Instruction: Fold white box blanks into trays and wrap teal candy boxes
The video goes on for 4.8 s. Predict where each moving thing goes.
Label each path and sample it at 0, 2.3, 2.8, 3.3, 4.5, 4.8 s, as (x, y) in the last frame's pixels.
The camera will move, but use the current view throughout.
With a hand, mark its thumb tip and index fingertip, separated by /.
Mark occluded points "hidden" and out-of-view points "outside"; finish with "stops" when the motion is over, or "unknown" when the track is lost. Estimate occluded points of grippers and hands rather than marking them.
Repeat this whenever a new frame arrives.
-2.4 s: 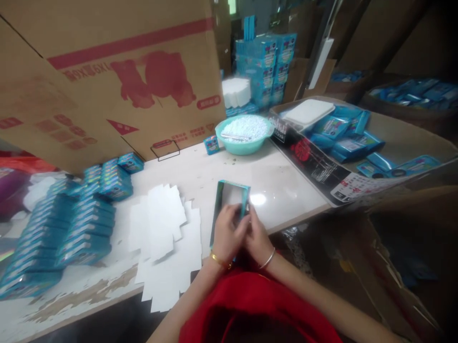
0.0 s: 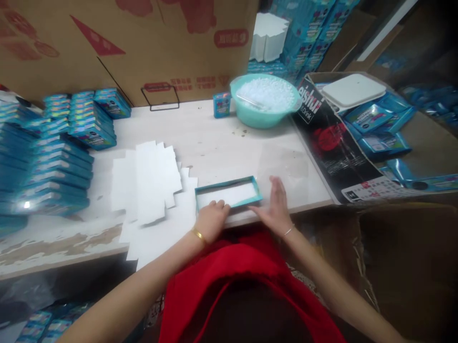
teal cardboard tray with white inside: (228, 195) (220, 190) stops
bunch of three teal candy boxes: (52, 193) (52, 193) (86, 185) (135, 173) (219, 166) (217, 161)
left hand: (222, 214)/(228, 213) (52, 215)/(35, 174) unknown
right hand: (249, 205)/(273, 177) (225, 196)/(239, 176) (227, 196)/(235, 173) (233, 197)/(233, 173) (231, 193)/(232, 175) (228, 198)/(229, 181)

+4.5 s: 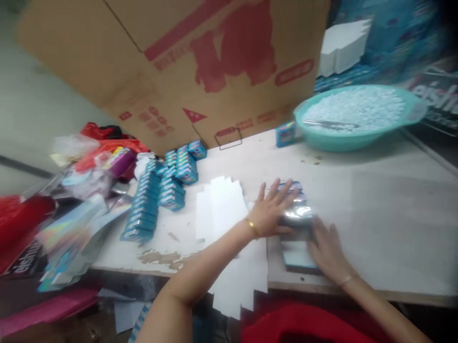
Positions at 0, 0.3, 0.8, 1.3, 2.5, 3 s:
bunch of three teal candy boxes: (172, 196) (172, 196) (170, 199) hidden (318, 233) (333, 237)
left hand: (286, 224)/(288, 187) (180, 204)/(175, 175) (172, 208)/(166, 188) unknown
right hand: (311, 237)/(311, 215) (308, 241)/(307, 221) (303, 239)/(306, 219) (312, 242)/(310, 220) (319, 246)/(316, 222) (348, 278)/(353, 252)

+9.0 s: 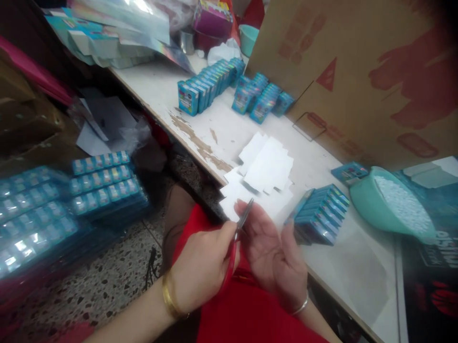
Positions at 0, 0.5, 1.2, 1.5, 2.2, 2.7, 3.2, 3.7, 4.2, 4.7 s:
red-handled scissors: (237, 236) (213, 244) (182, 253) (194, 254) (200, 257) (197, 262) (193, 269) (180, 265) (190, 262) (186, 267)
left hand: (236, 246)/(235, 245) (212, 253)/(217, 251) (187, 258)/(189, 253) (188, 268)/(192, 264) (195, 270)/(195, 268) (191, 274)/(192, 276) (192, 279)/(192, 287) (179, 276)/(182, 269) (168, 274)/(177, 266) (163, 271)/(171, 268)
right hand: (290, 219)/(253, 205) (252, 222)/(220, 209) (211, 222)/(205, 225) (209, 228)/(211, 230) (213, 229)/(214, 232) (208, 231)/(208, 234) (203, 237)/(203, 239) (210, 234)/(214, 244) (208, 245)/(221, 257) (206, 252)/(219, 269)

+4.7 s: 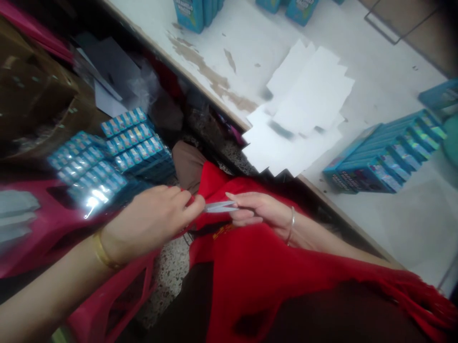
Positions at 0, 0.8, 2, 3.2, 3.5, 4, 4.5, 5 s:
red-handled scissors: (208, 208) (206, 209) (202, 214) (203, 221) (202, 225) (200, 230) (191, 211) (190, 201)
left hand: (187, 210)/(195, 208) (185, 209)/(195, 205) (185, 207)/(197, 208) (189, 216)/(192, 219) (190, 223)/(187, 224) (187, 227)/(183, 230) (173, 216)/(179, 213) (192, 211)/(194, 201)
right hand: (226, 195)/(242, 210) (223, 198)/(247, 212) (218, 212)/(225, 221) (219, 222)/(232, 229) (217, 223)/(230, 233) (215, 225)/(233, 233) (223, 215)/(237, 219) (232, 193)/(247, 206)

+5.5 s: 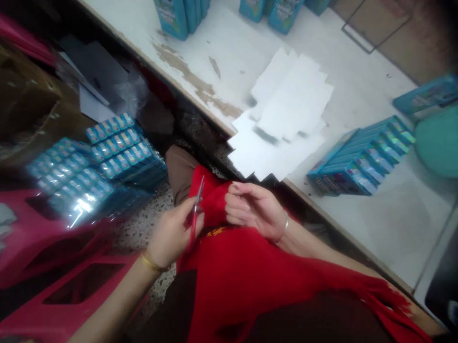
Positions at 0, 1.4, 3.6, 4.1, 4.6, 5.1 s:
red-handled scissors: (196, 207) (212, 206) hidden hidden hidden hidden
clear plastic wrapping sheet: (397, 221) (397, 221) (397, 221) (397, 221) (397, 221) (407, 211)
left hand: (203, 216)/(203, 202) (215, 213)/(216, 204) (28, 107)/(20, 109) unknown
right hand: (233, 187)/(246, 198) (262, 193)/(267, 192) unknown

